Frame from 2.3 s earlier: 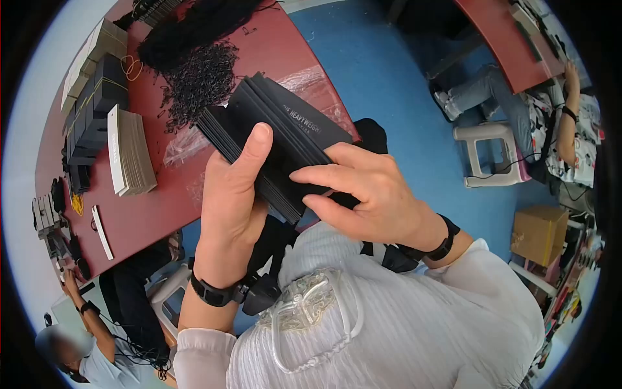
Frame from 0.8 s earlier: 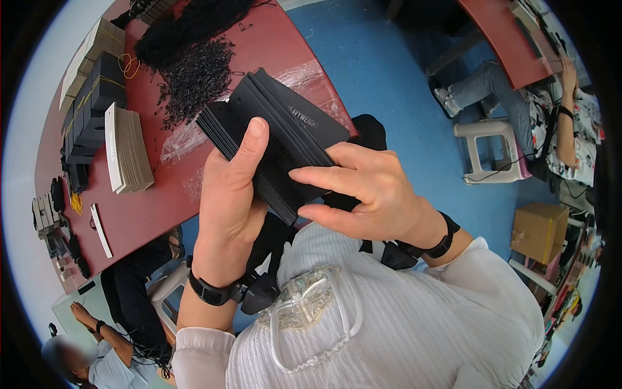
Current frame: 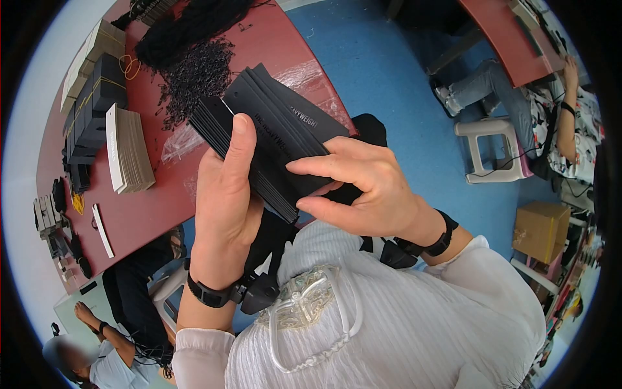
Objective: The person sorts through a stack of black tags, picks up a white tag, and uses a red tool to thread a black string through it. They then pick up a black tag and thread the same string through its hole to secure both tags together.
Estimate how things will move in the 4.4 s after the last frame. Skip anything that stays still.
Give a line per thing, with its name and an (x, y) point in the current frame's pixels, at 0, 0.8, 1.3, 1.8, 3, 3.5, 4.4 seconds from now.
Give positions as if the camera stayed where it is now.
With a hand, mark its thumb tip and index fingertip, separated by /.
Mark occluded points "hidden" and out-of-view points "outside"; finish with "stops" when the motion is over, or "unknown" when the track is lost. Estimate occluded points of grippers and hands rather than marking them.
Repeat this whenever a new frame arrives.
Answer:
left hand: (239, 108)/(271, 111) (245, 112)/(270, 113) (243, 118)/(275, 122) (237, 109)/(275, 117) (253, 113)/(273, 112) (242, 109)/(271, 112) (245, 109)/(274, 111)
right hand: (308, 206)/(297, 163) (300, 209)/(296, 163) (326, 180)/(300, 133) (310, 215)/(296, 171) (316, 197)/(298, 168) (320, 199)/(293, 172) (306, 213)/(296, 173)

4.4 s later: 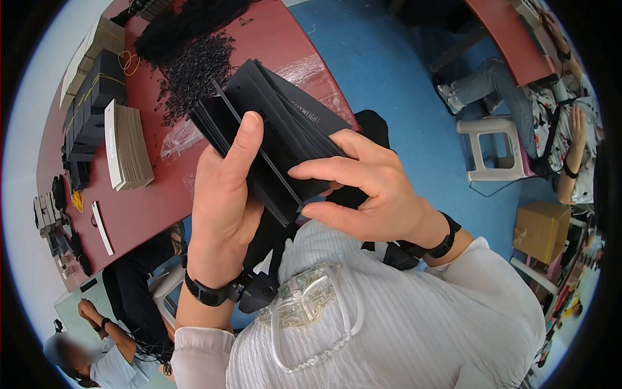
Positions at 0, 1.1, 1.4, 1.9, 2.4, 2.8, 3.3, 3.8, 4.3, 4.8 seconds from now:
thin stack of black tags: (244, 166) (246, 161) (248, 160) (252, 160) (255, 162) (254, 163) (255, 161) (253, 156) stops
thick stack of black tags: (285, 122) (297, 115) (301, 113) (305, 111) (306, 111) (306, 109) (303, 105) (302, 104) stops
left hand: (248, 106)/(277, 107) (270, 122)/(275, 110) (276, 132)/(278, 116) (280, 136)/(282, 119) (284, 140)/(286, 119) (288, 148)/(288, 124) (288, 142)/(287, 111) (279, 133)/(283, 117) (283, 127)/(287, 105) (278, 133)/(277, 105)
right hand: (308, 212)/(299, 171) (321, 193)/(304, 165) (323, 190)/(307, 164) (319, 194)/(310, 161) (325, 189)/(314, 157) (326, 183)/(317, 153) (322, 169)/(322, 142) (331, 147)/(328, 111) (334, 143)/(335, 95) (324, 147)/(332, 105)

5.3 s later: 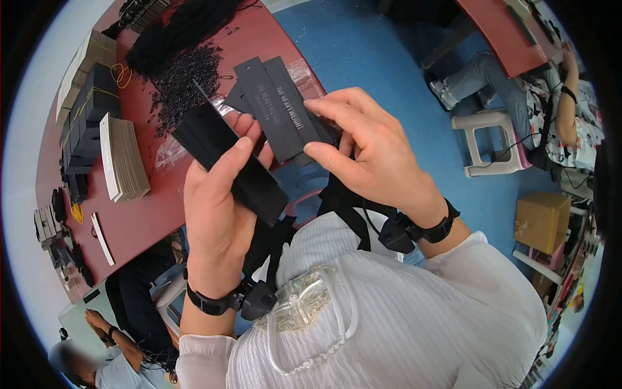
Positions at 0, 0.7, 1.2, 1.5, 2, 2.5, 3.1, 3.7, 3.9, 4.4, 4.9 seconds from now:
thin stack of black tags: (230, 163) (234, 175) (232, 182) (228, 184) (228, 186) (231, 184) (226, 185) (224, 188) (224, 188) (228, 187) (230, 189)
left hand: (238, 138)/(240, 115) (245, 145)/(244, 118) (195, 141)/(233, 120) (205, 149)/(231, 121) (231, 159)/(239, 127) (205, 145)/(247, 129) (199, 148)/(234, 122) (213, 165)/(230, 125) (214, 168)/(227, 132) (221, 163)/(234, 128) (234, 170)/(240, 139)
right hand: (314, 149)/(318, 111) (291, 198)/(273, 161) (288, 217)/(277, 171) (288, 222)/(277, 173) (298, 201)/(273, 172) (300, 197)/(271, 175) (288, 230)/(275, 180) (290, 233)/(269, 177) (292, 232)/(268, 176) (306, 218)/(267, 175) (299, 222)/(272, 178)

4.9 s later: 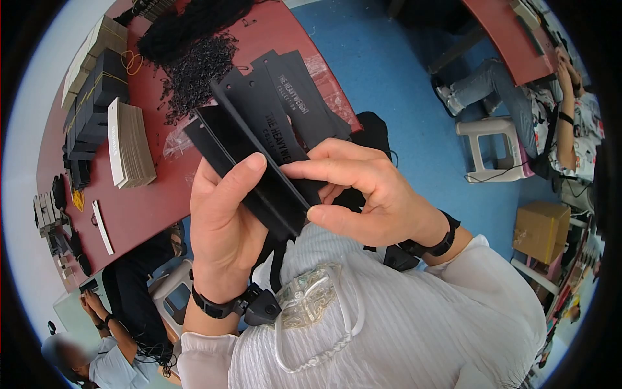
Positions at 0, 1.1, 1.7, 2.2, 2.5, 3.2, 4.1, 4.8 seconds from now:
left hand: (253, 156)/(259, 126) (266, 147)/(258, 121) (244, 139)/(261, 113) (241, 139)/(258, 115) (237, 138)/(250, 115) (239, 139)/(253, 116) (258, 152)/(243, 115) (252, 151)/(239, 113)
right hand: (314, 212)/(289, 167) (326, 195)/(291, 144) (304, 212)/(286, 172) (303, 205)/(283, 166) (304, 203)/(283, 165) (300, 204)/(282, 167) stops

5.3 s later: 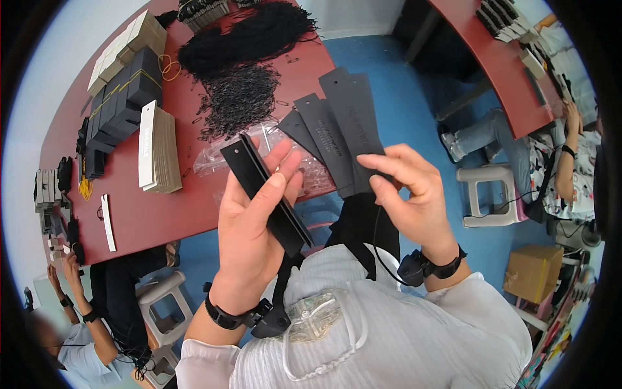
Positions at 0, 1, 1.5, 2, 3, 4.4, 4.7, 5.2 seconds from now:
thin stack of black tags: (266, 196) (288, 179) (235, 202) (139, 240) (295, 183) (290, 128) (293, 127) (271, 156)
thick stack of black tags: (340, 136) (326, 144) (321, 144) (321, 144) (332, 137) (310, 82) stops
left hand: (275, 174)/(263, 140) (299, 153)/(287, 124) (245, 183)/(231, 141) (136, 224)/(133, 209) (319, 171)/(320, 150) (309, 110)/(312, 107) (311, 102)/(315, 99) (264, 102)/(291, 115)
right hand: (377, 180)/(364, 159) (354, 174)/(354, 144) (362, 169)/(363, 137) (379, 158)/(373, 129) (338, 177)/(355, 121) (324, 105)/(323, 79) (331, 98)/(330, 79) (337, 142)/(333, 110)

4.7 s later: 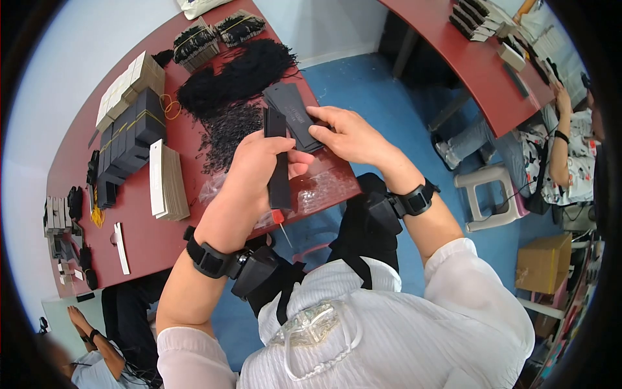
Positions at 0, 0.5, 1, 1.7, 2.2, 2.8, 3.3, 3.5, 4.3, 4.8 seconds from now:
thin stack of black tags: (278, 159) (262, 184) (275, 193) (283, 195) (288, 195) (318, 180) (311, 183) (298, 192) (296, 202) (295, 203)
left hand: (291, 137)/(294, 134) (252, 141)/(277, 149) (255, 158)/(288, 157) (273, 170)/(270, 164) (275, 171)/(280, 174) (233, 195)/(231, 177) (262, 197)/(257, 176) (256, 193)/(256, 172) (267, 191)/(260, 165) (270, 193)/(263, 164)
right hand: (311, 129)/(311, 112) (314, 168)/(309, 142) (289, 237)/(284, 167) (306, 216)/(288, 184) (311, 211)/(291, 205) (339, 196)/(325, 173) (330, 195)/(320, 167) (321, 207)/(306, 178) (312, 217)/(304, 194) (316, 217)/(301, 199)

